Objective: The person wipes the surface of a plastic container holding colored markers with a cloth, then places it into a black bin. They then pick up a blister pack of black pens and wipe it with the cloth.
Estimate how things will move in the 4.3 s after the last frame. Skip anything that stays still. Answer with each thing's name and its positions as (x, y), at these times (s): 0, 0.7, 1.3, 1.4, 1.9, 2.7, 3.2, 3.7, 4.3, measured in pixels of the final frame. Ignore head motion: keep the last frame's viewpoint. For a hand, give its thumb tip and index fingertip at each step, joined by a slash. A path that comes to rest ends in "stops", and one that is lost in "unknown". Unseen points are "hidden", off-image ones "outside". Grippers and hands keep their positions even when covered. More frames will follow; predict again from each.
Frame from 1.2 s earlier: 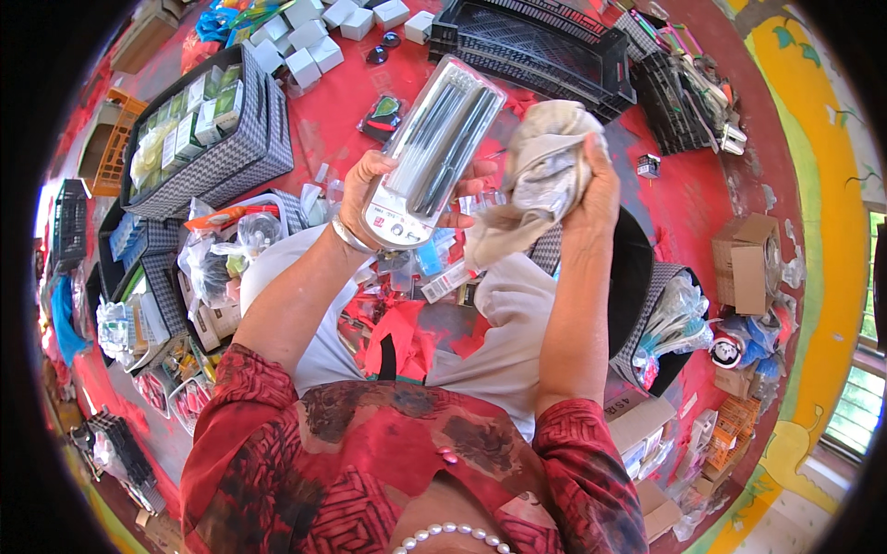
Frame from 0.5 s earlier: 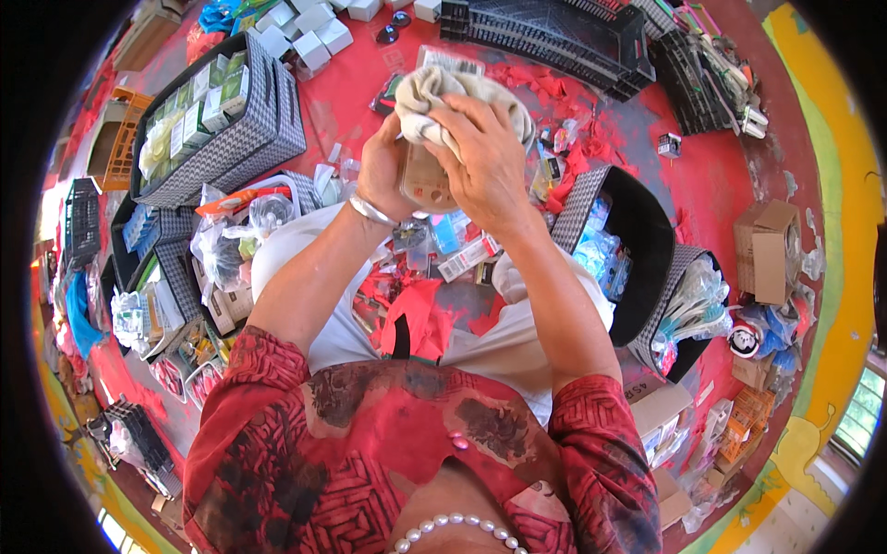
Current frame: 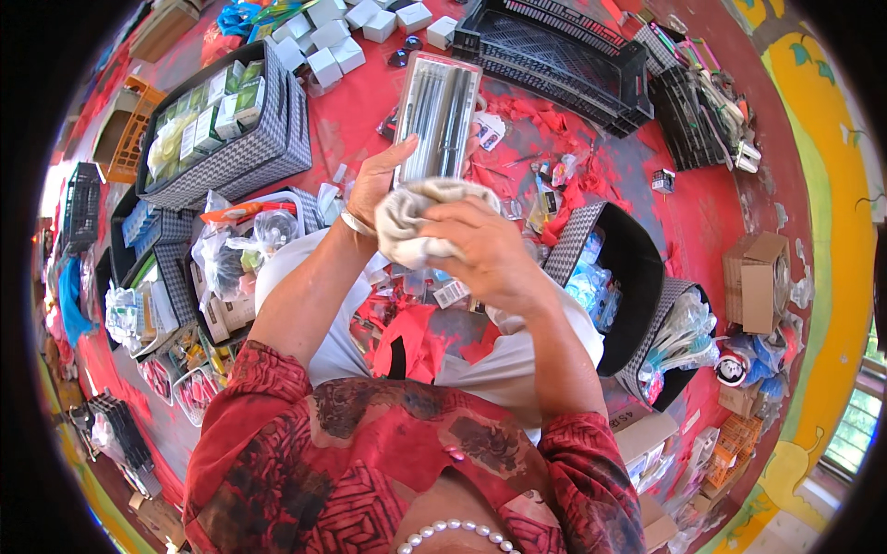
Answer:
blister pack of black pens: (434, 138) (475, 191) (473, 202) (469, 211) (443, 198) (437, 123) (412, 115) (393, 107) (460, 157)
beige cloth: (420, 219) (525, 138) (554, 227) (557, 237) (536, 235) (497, 217) (478, 224) (483, 217) (494, 165)
left hand: (411, 129)/(463, 126) (461, 205)/(481, 175) (450, 194)/(473, 187) (449, 198)/(471, 193) (390, 109)/(473, 139) (410, 126)/(429, 109) (418, 122)/(424, 94) (324, 92)/(422, 76) (435, 128)/(484, 150)
right hand: (440, 252)/(435, 226) (535, 130)/(555, 114) (588, 146)/(555, 155) (568, 166)/(549, 167) (545, 186)/(539, 173) (513, 169)/(514, 158) (489, 175)/(489, 163) (513, 168)/(507, 162) (513, 132)/(527, 108)

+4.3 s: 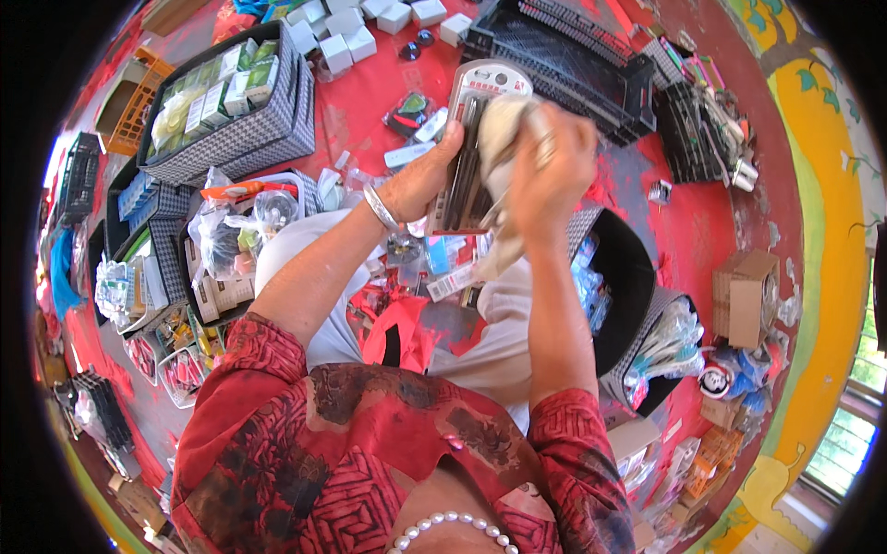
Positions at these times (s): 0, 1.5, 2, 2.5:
blister pack of black pens: (471, 150) (470, 179) (459, 120) (436, 114)
beige cloth: (506, 159) (565, 184) (443, 178) (515, 210)
left hand: (452, 119)/(494, 145) (460, 127)/(499, 156) (444, 106)/(475, 125) (397, 72)/(461, 76)
right hand: (526, 130)/(543, 108) (599, 143)/(609, 135) (453, 196)/(453, 179) (523, 176)/(527, 167)

